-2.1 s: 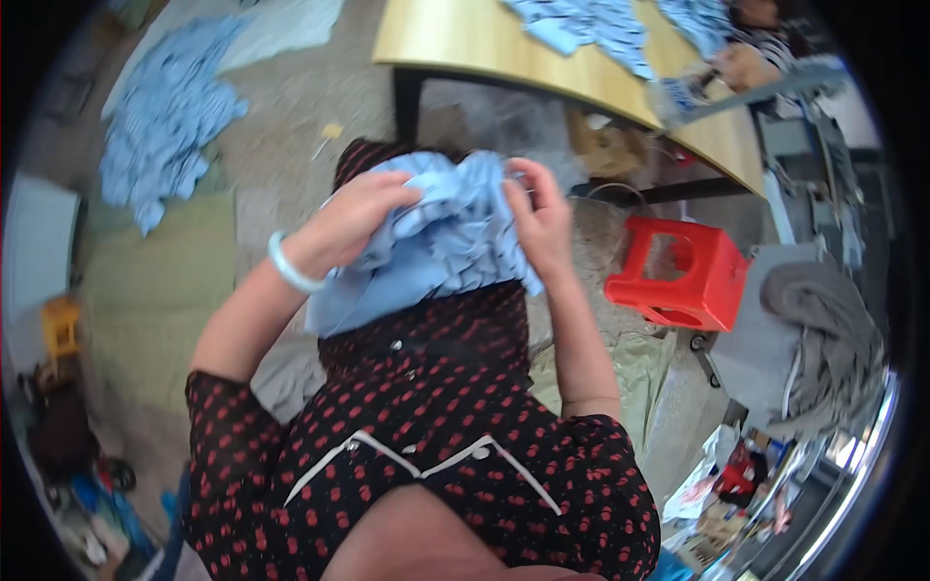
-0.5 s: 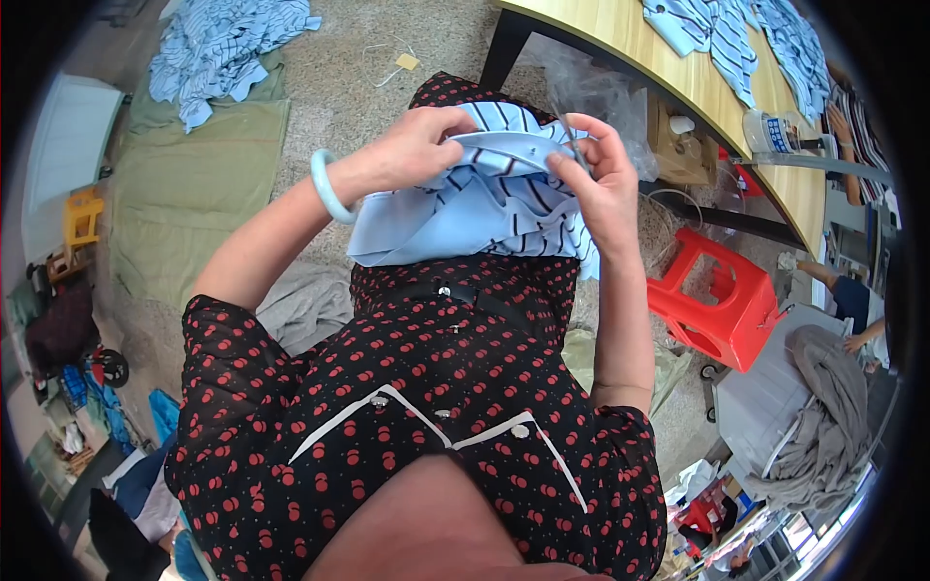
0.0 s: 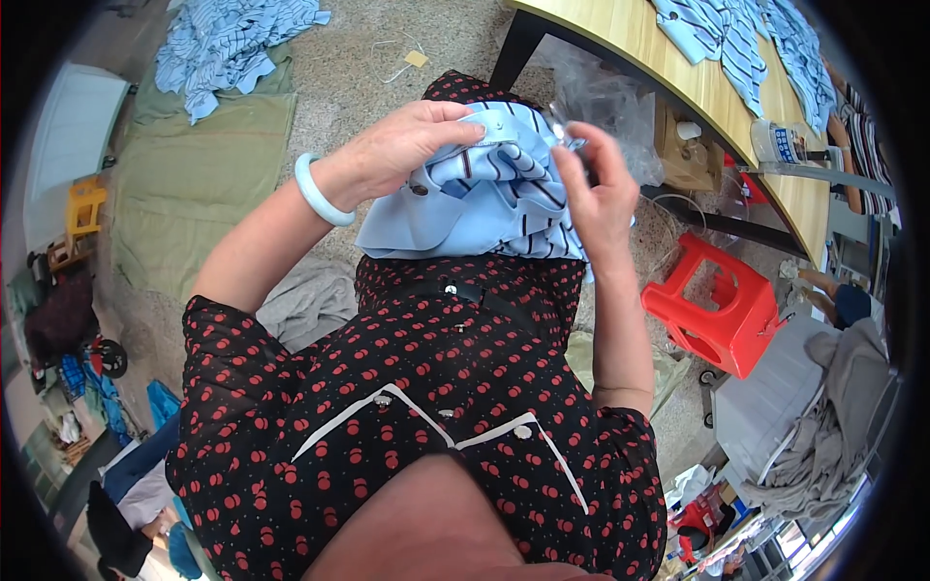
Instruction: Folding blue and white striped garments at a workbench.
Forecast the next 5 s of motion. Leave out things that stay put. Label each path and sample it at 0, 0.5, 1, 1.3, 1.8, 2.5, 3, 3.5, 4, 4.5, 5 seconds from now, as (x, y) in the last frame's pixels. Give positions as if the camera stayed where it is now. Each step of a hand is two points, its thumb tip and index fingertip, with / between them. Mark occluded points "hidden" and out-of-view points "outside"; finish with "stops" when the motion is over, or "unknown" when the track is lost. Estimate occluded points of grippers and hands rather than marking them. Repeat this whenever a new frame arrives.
light blue striped buttoned shirt: (482, 189) (486, 186) (483, 187) (478, 186) (473, 183) (469, 185) (466, 189) (451, 182) (441, 188) stops
small metal thread snips: (567, 138) (531, 153) (544, 143) (556, 126) (503, 136) (487, 137) (504, 118) (509, 91) (453, 130) stops
left hand: (488, 132)/(502, 139) (494, 139)/(506, 148) (492, 150)/(506, 157) (437, 150)/(463, 144) (453, 122)/(469, 125) (451, 127)/(466, 130) (432, 155)/(454, 146) (405, 128)/(418, 132) (415, 131)/(430, 139) (413, 129)/(424, 142) (410, 133)/(419, 147)
right hand: (555, 152)/(571, 131) (524, 165)/(534, 143) (523, 158)/(538, 119) (531, 143)/(546, 103) (497, 151)/(511, 123) (485, 151)/(496, 132) (483, 145)/(489, 97) (490, 110)/(502, 77) (457, 150)/(463, 116) (456, 145)/(463, 113) (458, 152)/(462, 125)

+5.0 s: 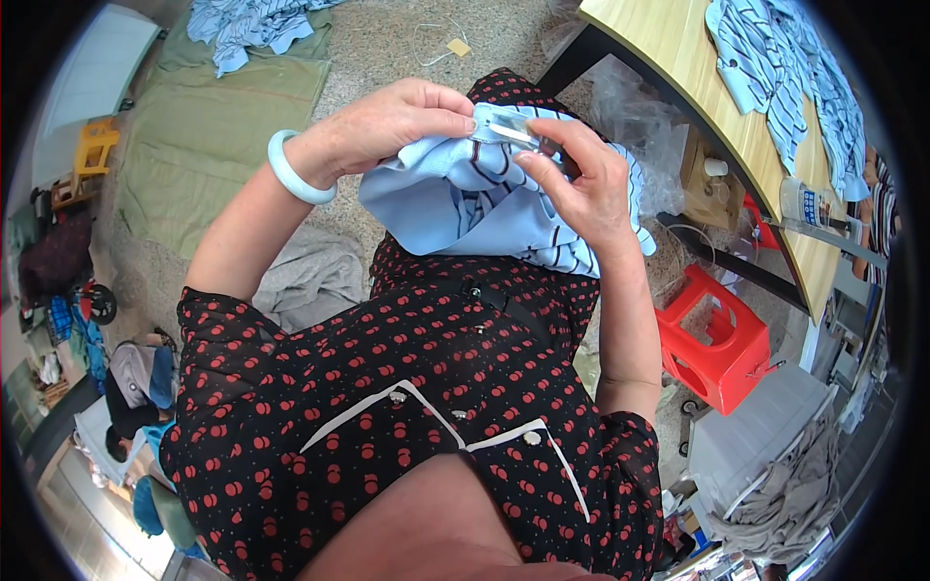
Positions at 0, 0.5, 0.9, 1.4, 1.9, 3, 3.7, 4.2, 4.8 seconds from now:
light blue striped buttoned shirt: (494, 192) (526, 191) (541, 179) (527, 191) (539, 164) (524, 158) (510, 167) (533, 173) (544, 174)
small metal thread snips: (526, 139) (527, 115) (717, 95) (739, 135) (764, 143) stops
left hand: (477, 128)/(481, 144) (461, 113)/(467, 107) (419, 93)/(429, 88) (396, 136)/(403, 135) (435, 131)/(445, 131) (402, 99)/(417, 100) (389, 115)/(415, 110) (412, 125)/(428, 128) (449, 127)/(468, 135)
right hand: (521, 158)/(530, 131) (517, 129)/(531, 102) (706, 94)/(715, 91) (742, 143)/(745, 131) (549, 202)/(560, 196) (535, 249)/(532, 245) (597, 162)/(598, 153) (582, 183)/(582, 167) (744, 157)/(765, 151)

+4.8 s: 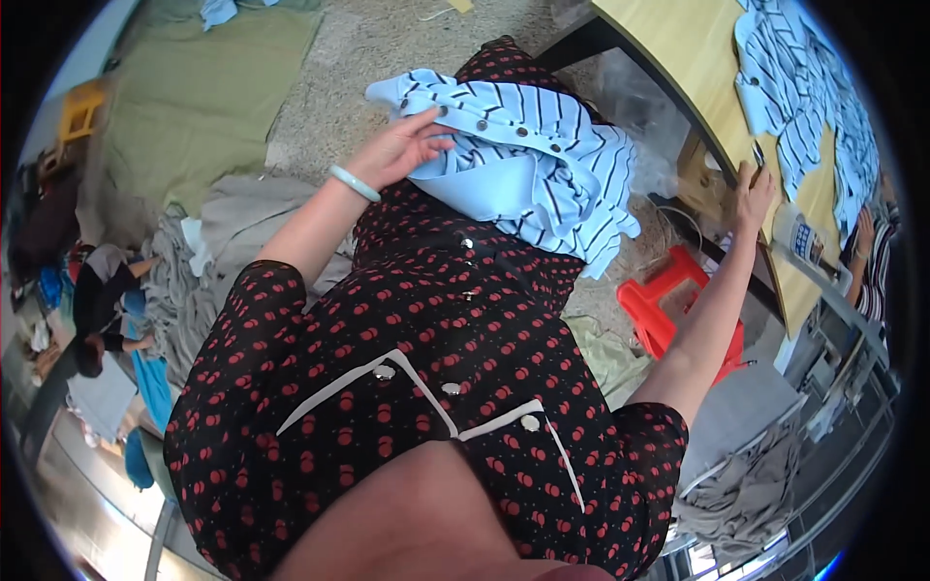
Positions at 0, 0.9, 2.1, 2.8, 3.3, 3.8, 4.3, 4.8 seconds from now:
light blue striped buttoned shirt: (523, 160) (535, 175) (553, 190) (549, 193) (541, 178) stops
small metal thread snips: (760, 160) (725, 165) (608, 160) (631, 180) (617, 190) (607, 183) (608, 182) (588, 173)
left hand: (427, 108)/(447, 114) (492, 142)/(500, 135) (565, 126)/(580, 134) (552, 139)/(558, 146) (550, 164)/(554, 151) (554, 157)/(551, 153) (538, 195)/(547, 161) (521, 163)/(542, 147)
right hand: (741, 164)/(765, 162) (707, 173)/(706, 155) (593, 173)/(618, 149) (584, 168)/(616, 135) (577, 178)/(598, 156) (575, 173)/(595, 156) (573, 168)/(592, 152) (551, 166)/(571, 146)

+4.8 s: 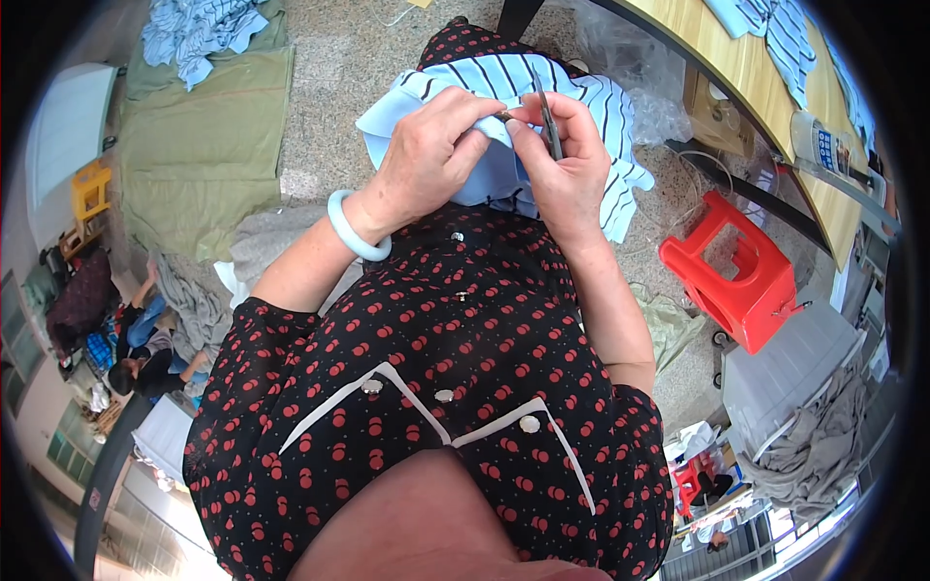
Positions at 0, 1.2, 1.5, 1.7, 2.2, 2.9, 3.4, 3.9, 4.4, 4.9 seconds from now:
small metal thread snips: (548, 119) (548, 138) (543, 136) (540, 136) (541, 127) (620, 146) (607, 156) (658, 183) (672, 162) (672, 159)
left hand: (482, 131)/(499, 108) (486, 134)/(497, 124) (490, 135)/(497, 129) (490, 134)/(494, 132) (489, 131)/(494, 125) (409, 128)/(425, 105) (406, 123)/(411, 107) (451, 174)/(459, 161) (421, 70)/(423, 53) (400, 99)/(397, 98)
right hand: (515, 125)/(530, 98) (546, 155)/(543, 115) (547, 152)/(543, 118) (545, 148)/(543, 117) (543, 145)/(544, 112) (597, 149)/(609, 131) (584, 147)/(591, 138) (646, 175)/(651, 174) (652, 175)/(656, 175) (662, 163)/(665, 165)

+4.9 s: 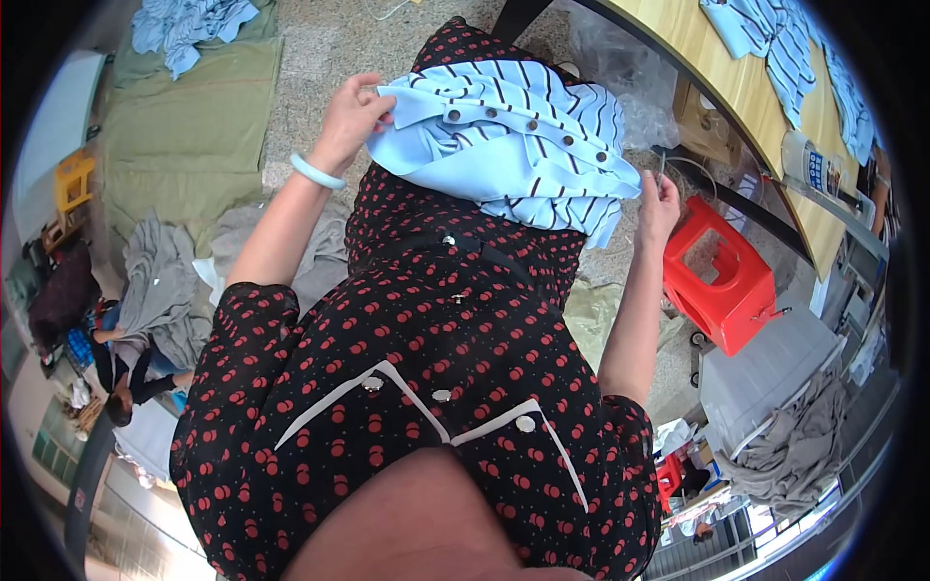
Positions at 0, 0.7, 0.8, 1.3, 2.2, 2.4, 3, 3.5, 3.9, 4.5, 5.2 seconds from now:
light blue striped buttoned shirt: (509, 145) (516, 146) (518, 147) (513, 147) (514, 146) (502, 139) (498, 140) (499, 142) (498, 138) (495, 140) (488, 141)
small metal thread snips: (660, 171) (760, 118) (762, 120) (753, 118) stops
left hand: (392, 100)/(388, 98) (394, 94)/(415, 99) (399, 97)/(420, 99) (479, 87)/(478, 105) (455, 103)/(448, 116) (446, 124)/(443, 137) (442, 133)/(446, 133) (433, 137)/(433, 126) (440, 144)/(431, 148) (425, 148)/(419, 150) (403, 151)/(406, 142)
right hand: (649, 174)/(651, 175) (751, 115)/(760, 111) (750, 113)/(759, 110) (545, 170)/(555, 153) (417, 196)/(410, 191) (446, 157)/(439, 149) (453, 150)/(451, 136) (452, 147)/(447, 134) (454, 144)/(449, 133) (451, 145)/(441, 133) (431, 142)/(425, 136)

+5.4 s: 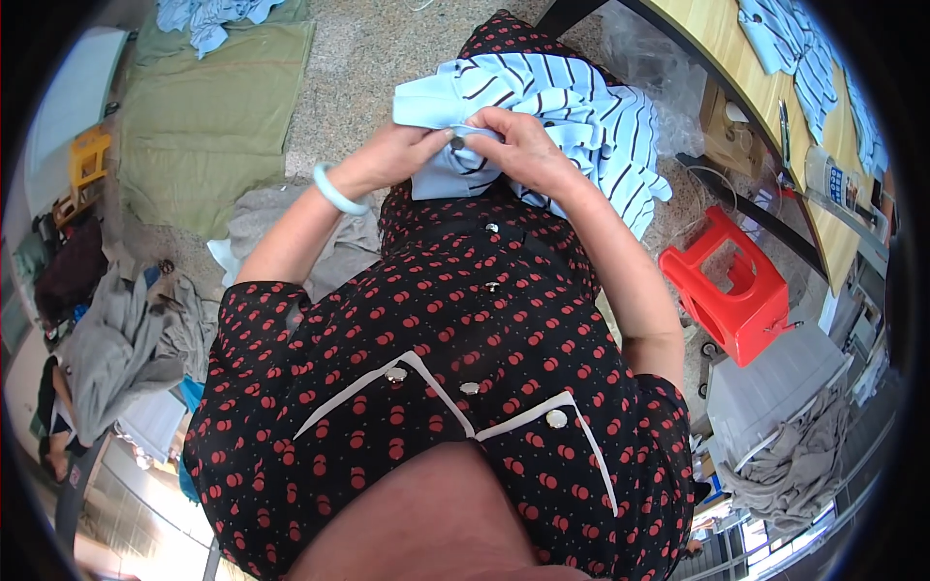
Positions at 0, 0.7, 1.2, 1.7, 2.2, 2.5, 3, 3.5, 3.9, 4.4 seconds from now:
light blue striped buttoned shirt: (541, 131) (510, 130) (530, 142) stops
left hand: (447, 139)/(453, 127) (337, 98)/(354, 96) (422, 155)/(427, 159) (395, 162)/(394, 160) (474, 163)/(470, 149) (482, 147)/(476, 144) (489, 137)/(476, 142) (491, 142)/(476, 153) (484, 146)/(474, 148) (477, 151)/(477, 143)
right hand: (464, 139)/(466, 135) (617, 173)/(617, 163) (629, 176)/(628, 169) (499, 179)/(500, 167) (488, 187)/(493, 181) (489, 168)/(493, 162) (497, 161)/(494, 153) (500, 156)/(500, 146) stops

